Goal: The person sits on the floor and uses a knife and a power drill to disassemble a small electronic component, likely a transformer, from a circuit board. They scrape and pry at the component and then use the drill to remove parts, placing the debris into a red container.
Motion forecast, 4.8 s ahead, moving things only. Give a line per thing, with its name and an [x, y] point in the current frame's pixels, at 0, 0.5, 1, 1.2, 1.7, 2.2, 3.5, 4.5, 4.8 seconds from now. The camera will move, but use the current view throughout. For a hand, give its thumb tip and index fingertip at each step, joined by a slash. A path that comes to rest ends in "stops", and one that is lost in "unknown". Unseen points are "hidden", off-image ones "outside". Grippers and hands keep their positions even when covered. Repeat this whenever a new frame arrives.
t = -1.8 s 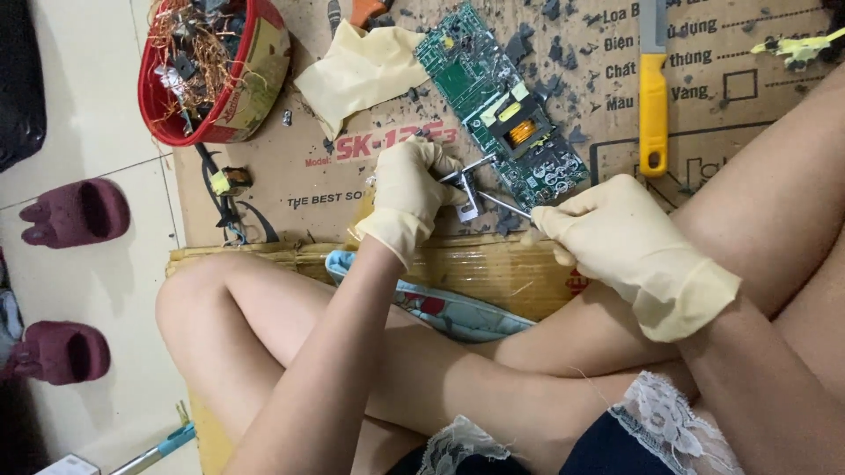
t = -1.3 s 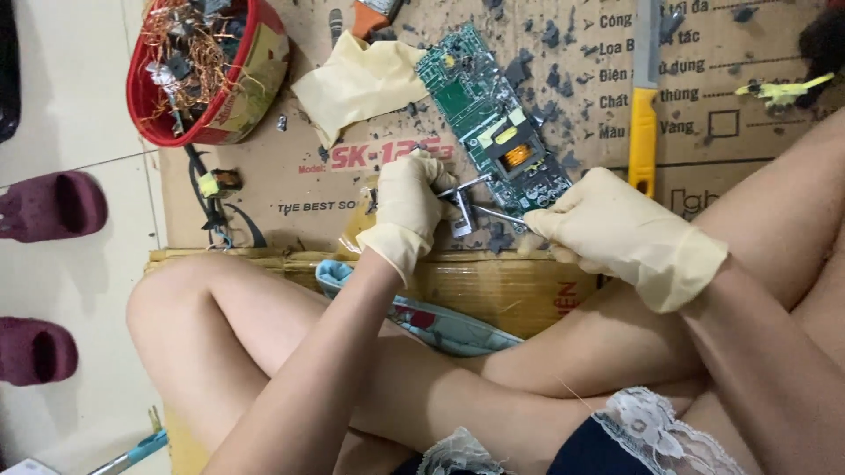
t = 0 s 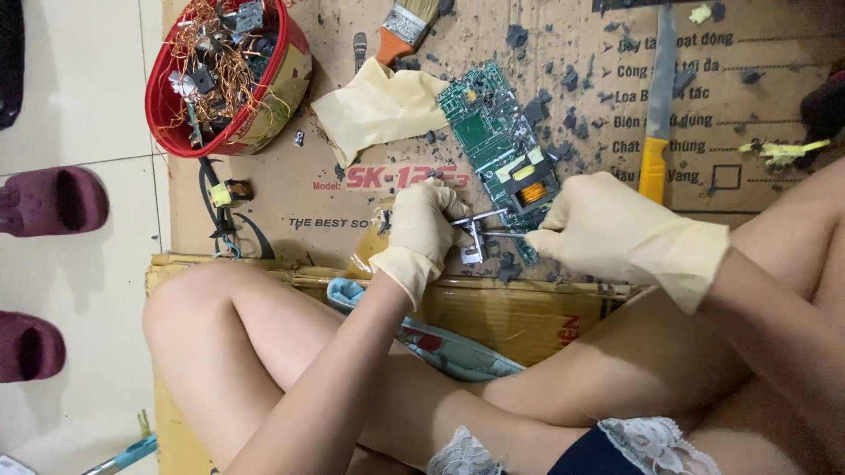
small screwdriver with wooden handle: [519, 235] [533, 242] [518, 239] [504, 241] [521, 251] [523, 244] [522, 251] [523, 253] [510, 250]
left hand: [461, 226]/[465, 209] [462, 234]/[469, 219] [462, 231]/[470, 218] [455, 217]/[464, 206] [464, 244]/[473, 224] [455, 211]/[457, 205] [472, 243]/[470, 224] [465, 245]/[464, 224] [472, 245]/[469, 226]
right hand: [541, 239]/[582, 269] [557, 246]/[578, 261] [543, 244]/[557, 254] [527, 240]/[555, 264] [543, 254]/[570, 276] [547, 253]/[549, 245] [534, 264]/[549, 280] [546, 266]/[555, 282] [522, 267]/[535, 287]

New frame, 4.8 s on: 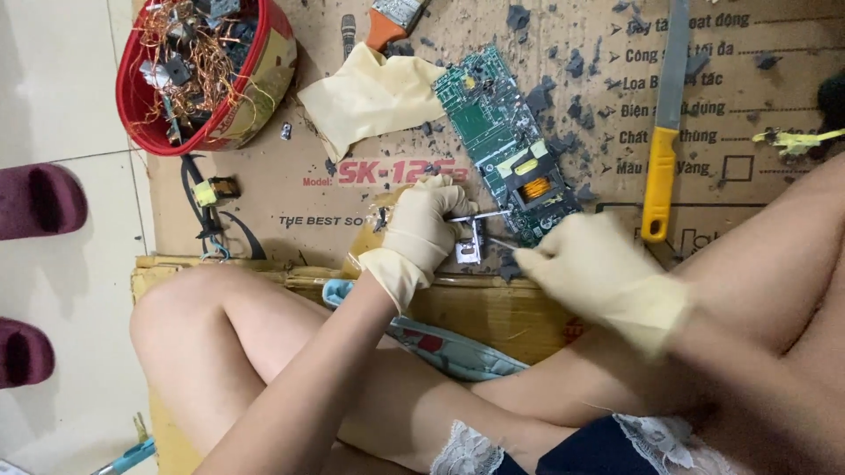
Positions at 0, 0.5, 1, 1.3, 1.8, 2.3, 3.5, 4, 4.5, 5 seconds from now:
silver metal heatsink bracket: [470, 236] [471, 233] [470, 228] [468, 230] [470, 236] [492, 231] [595, 330] [606, 332] [648, 375] [593, 211]
small screwdriver with wooden handle: [510, 245] [513, 253] [508, 269] [509, 258] [504, 277] [527, 276] outside stops
left hand: [470, 238]/[467, 219] [472, 234]/[468, 216] [471, 227]/[464, 211] [472, 230]/[467, 216] [475, 233]/[473, 216] [491, 233]/[489, 213] [569, 349]/[533, 293] [569, 404]/[538, 279] [592, 274]/[608, 243] [537, 211]/[576, 203]
right hand: [522, 263]/[534, 283] [528, 269]/[536, 272] [497, 283]/[514, 282] [520, 273]/[529, 267] [501, 288]/[511, 311] [517, 281]/[531, 300] [768, 354]/[659, 290] [656, 392]/[636, 301] outside/[633, 446] outside

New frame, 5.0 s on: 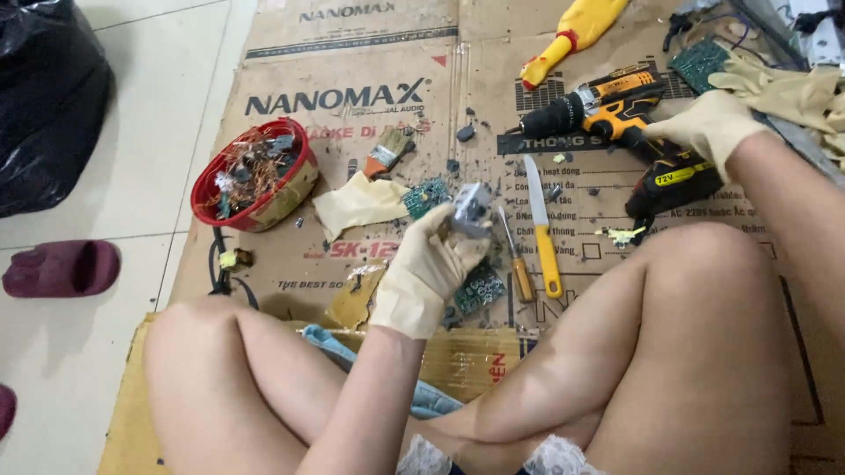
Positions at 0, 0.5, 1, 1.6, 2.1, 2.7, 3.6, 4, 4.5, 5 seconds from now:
silver metal heatsink bracket: [473, 210] [417, 211] [349, 214] [338, 231] [333, 235] [334, 235] [328, 237] [332, 240] stops
orange and black cordless drill: [631, 129] [636, 111] [515, 292] [492, 337] [474, 338] [474, 331] [483, 326] [483, 329] [471, 324] [472, 321]
left hand: [447, 208]/[465, 206] [396, 208]/[414, 205] [319, 209]/[348, 211] [306, 232]/[322, 224] [298, 233]/[314, 224] [301, 232]/[319, 224] [313, 233]/[321, 235] stops
right hand: [647, 134]/[686, 142] [623, 143]/[628, 138] [486, 321]/[494, 361] [464, 383]/[436, 339] [455, 380]/[455, 383] [454, 377]/[446, 364] [463, 370]/[461, 368] [454, 376]/[427, 337] [453, 370]/[449, 370] [454, 366]/[454, 368]

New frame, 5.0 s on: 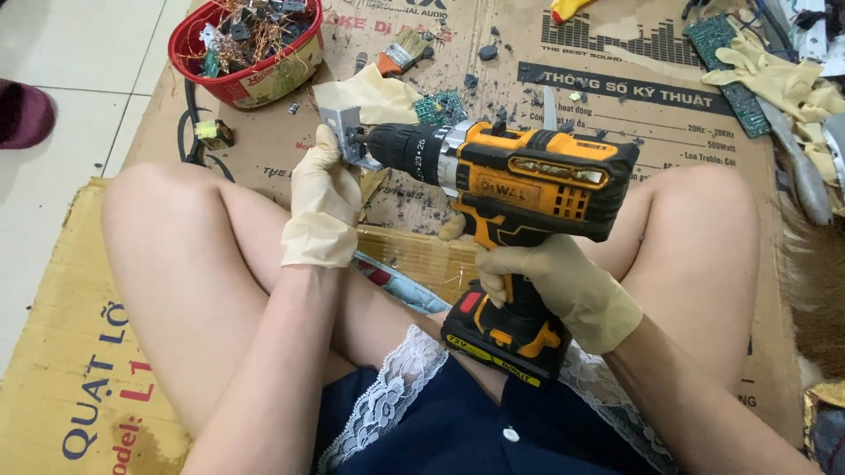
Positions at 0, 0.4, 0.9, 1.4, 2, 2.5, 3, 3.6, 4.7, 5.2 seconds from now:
silver metal heatsink bracket: [346, 136] [350, 138] [350, 139] [349, 137] [353, 134] [379, 148] [393, 152] [362, 145] [383, 167] [370, 151]
orange and black cordless drill: [510, 222] [514, 228] [514, 228] [516, 227] [536, 201] [521, 208] [525, 211] [525, 211] [531, 221] [557, 222]
left hand: [327, 117]/[335, 125] [350, 121]/[350, 130] [348, 122]/[344, 120] [337, 114]/[342, 126] [334, 120]/[338, 129] [368, 129]/[366, 140] [384, 130]/[383, 145] [343, 135]/[361, 151] [378, 157]/[378, 181] [354, 134]/[349, 152]
right hand: [482, 264]/[482, 265] [482, 267]/[477, 257] [485, 270]/[478, 260] [485, 267]/[484, 262] [524, 211]/[510, 241] [494, 204]/[529, 213] [398, 169]/[409, 165] [393, 127]/[399, 127] [524, 213]/[510, 232] [528, 218]/[537, 238]

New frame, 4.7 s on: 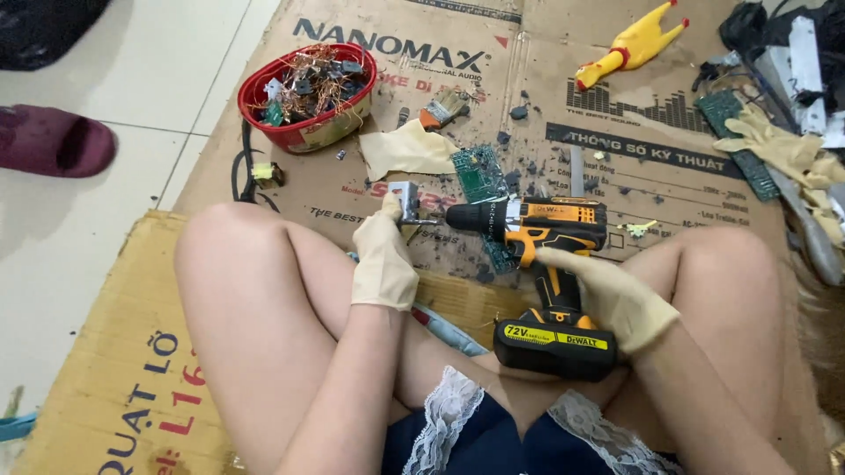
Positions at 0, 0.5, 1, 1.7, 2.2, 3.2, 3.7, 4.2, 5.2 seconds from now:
silver metal heatsink bracket: [405, 203] [395, 188] [385, 177] [388, 174] [396, 174] stops
orange and black cordless drill: [548, 261] [578, 264] [550, 267] [554, 266] stops
left hand: [402, 194]/[399, 216] [381, 172]/[374, 188] [369, 164]/[371, 174] [369, 177]/[375, 176] [396, 171]/[390, 172] [391, 160]/[380, 169] [372, 172]/[380, 169] [389, 160]/[381, 161] [383, 161]/[376, 166]
right hand: [545, 254]/[529, 271] [552, 260]/[561, 279] [518, 276]/[500, 269] [525, 280]/[517, 280] [524, 280]/[517, 279] [527, 277]/[513, 276] [523, 262]/[535, 305] [529, 258]/[516, 293] [527, 268]/[540, 297]

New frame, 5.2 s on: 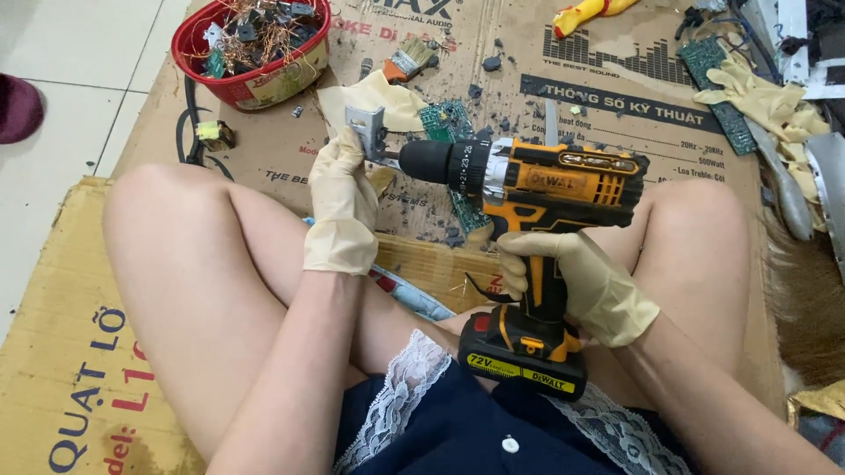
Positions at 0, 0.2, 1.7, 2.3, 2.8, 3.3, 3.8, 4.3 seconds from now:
silver metal heatsink bracket: [367, 135] [366, 133] [363, 135] [360, 136] [367, 143] [384, 149] [386, 134] [401, 154]
orange and black cordless drill: [536, 228] [538, 224] [538, 231] [541, 230] [541, 223] [495, 215] [515, 203] [515, 203]
left hand: [356, 125]/[349, 132] [359, 123]/[351, 127] [356, 128]/[345, 130] [349, 132]/[340, 140] [352, 128]/[350, 138] [377, 129]/[370, 136] [380, 127]/[372, 131] [398, 154]/[399, 173]
right hand: [507, 235]/[520, 265] [510, 238]/[514, 252] [502, 234]/[523, 256] [512, 235]/[522, 262] [521, 197]/[519, 219] [504, 194]/[540, 211] [397, 161]/[407, 166] [401, 180]/[402, 175]

